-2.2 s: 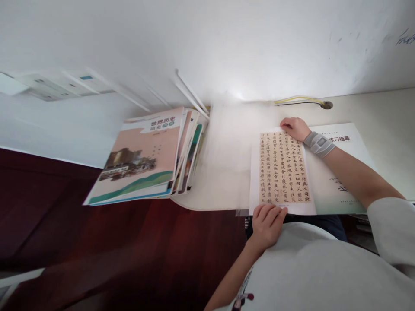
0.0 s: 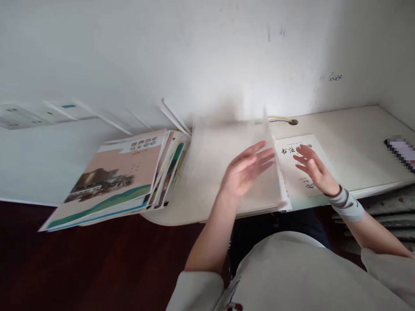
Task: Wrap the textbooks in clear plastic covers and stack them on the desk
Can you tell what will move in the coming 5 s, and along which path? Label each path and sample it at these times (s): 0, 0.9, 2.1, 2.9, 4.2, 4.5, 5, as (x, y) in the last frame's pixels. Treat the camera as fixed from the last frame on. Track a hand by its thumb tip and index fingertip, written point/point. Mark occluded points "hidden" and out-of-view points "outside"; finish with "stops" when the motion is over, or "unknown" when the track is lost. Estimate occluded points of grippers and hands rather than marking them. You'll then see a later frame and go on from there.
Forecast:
white and green calligraphy textbook: (298, 173) (307, 171) (294, 169) (293, 166) (292, 165) stops
clear plastic book cover: (276, 164) (307, 171) (295, 170) (295, 167) (293, 165) stops
left hand: (257, 154)/(269, 144) (309, 171)/(298, 157) (267, 148)/(262, 149) (260, 142)/(261, 138) (281, 150)/(279, 142) (277, 148)/(271, 141) (262, 144)/(260, 143)
right hand: (310, 159)/(301, 145) (323, 173)/(315, 163) (317, 143)/(311, 136) (320, 138)/(319, 138) (282, 150)/(284, 143) (301, 145)/(303, 138) (309, 144)/(308, 136)

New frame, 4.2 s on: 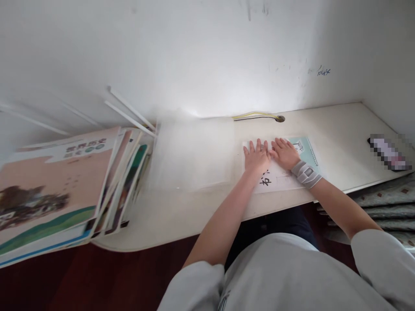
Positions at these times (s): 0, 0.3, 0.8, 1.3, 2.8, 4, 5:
white and green calligraphy textbook: (280, 167) (280, 165) (281, 165) (282, 164) (295, 157) (333, 121) (331, 123)
clear plastic book cover: (281, 167) (282, 165) (284, 165) (285, 165) (298, 157) (336, 120) (333, 123)
left hand: (269, 152)/(266, 142) (264, 149)/(257, 141) (247, 145)/(245, 143) (247, 134)/(246, 131) (278, 182)/(279, 163) (312, 150)/(309, 134) (228, 187)/(227, 173)
right hand: (270, 152)/(271, 143) (289, 146)/(291, 137) (297, 144)/(297, 136) (286, 138)/(283, 137) (310, 149)/(314, 141) (317, 165)/(317, 158) (321, 167)/(320, 160)

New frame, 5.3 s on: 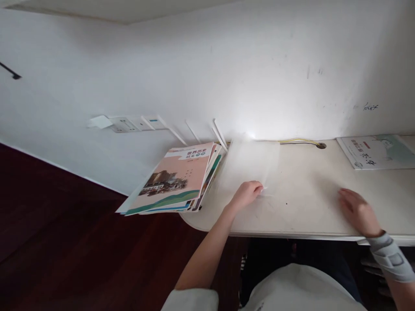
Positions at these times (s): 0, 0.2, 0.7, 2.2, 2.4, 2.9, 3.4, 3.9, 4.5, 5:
clear plastic book cover: (250, 168) (253, 167) (287, 145) (296, 189) (309, 184) (309, 184) (309, 184) (309, 184) (315, 178) (317, 177)
pink world history workbook: (174, 177) (174, 177) (174, 177) (206, 133) (233, 151) (275, 179) (277, 180) (278, 178) (286, 178) (289, 180)
left hand: (262, 187)/(262, 193) (278, 174)/(278, 178) (240, 191)/(243, 190) (167, 180)/(166, 165) unknown
right hand: (341, 201)/(336, 193) (295, 207)/(302, 183) (347, 191)/(340, 176) (328, 213)/(330, 199) (328, 212)/(329, 200) (328, 212)/(328, 200) (328, 212)/(328, 200) (335, 204)/(339, 190) (345, 201)/(343, 191) (345, 200)/(343, 189)

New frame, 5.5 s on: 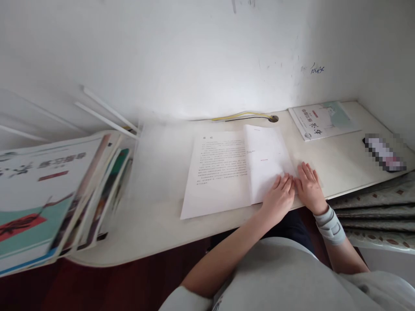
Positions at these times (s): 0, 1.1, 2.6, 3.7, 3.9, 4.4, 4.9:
left hand: (291, 192)/(293, 181) (274, 189)/(281, 179) (267, 199)/(277, 183) stops

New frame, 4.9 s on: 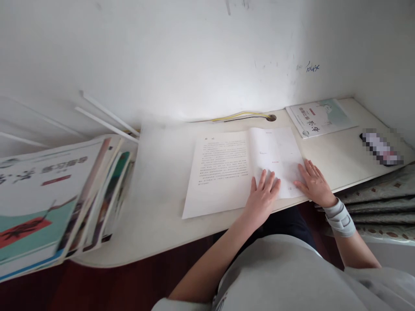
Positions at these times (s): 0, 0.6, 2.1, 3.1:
left hand: (268, 196)/(279, 181) (272, 195)/(282, 182) (280, 202)/(284, 183) (258, 133)/(260, 134)
right hand: (295, 182)/(299, 165) (295, 183)/(298, 166) (287, 154)/(290, 140) (285, 147)/(292, 135)

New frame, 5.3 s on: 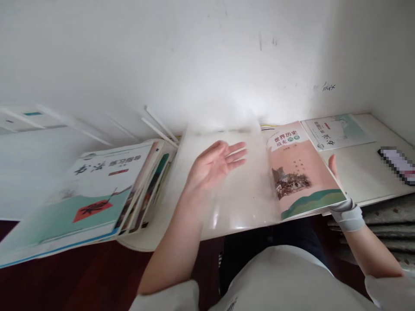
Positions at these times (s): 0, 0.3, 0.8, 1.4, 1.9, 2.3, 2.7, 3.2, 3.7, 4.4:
pink world history workbook: (302, 171) (298, 178) (298, 177) (298, 178) (296, 176) (296, 176) (294, 179) (292, 179) stops
left hand: (226, 142)/(235, 151) (195, 181)/(192, 176) (268, 190)/(261, 177) (269, 189)/(268, 177) (301, 222)/(290, 190) (301, 221)/(290, 191) (257, 214)/(241, 191) (242, 215)/(241, 196) (241, 216)/(244, 198) (244, 216)/(236, 198)
right hand: (325, 167)/(301, 158) (318, 174)/(308, 170) (318, 176)/(315, 167) (323, 178)/(323, 168) (322, 180)/(321, 175) (320, 183)/(315, 168) (267, 211)/(263, 187) (259, 206)/(257, 188) (245, 211)/(243, 196) (266, 191)/(267, 177)

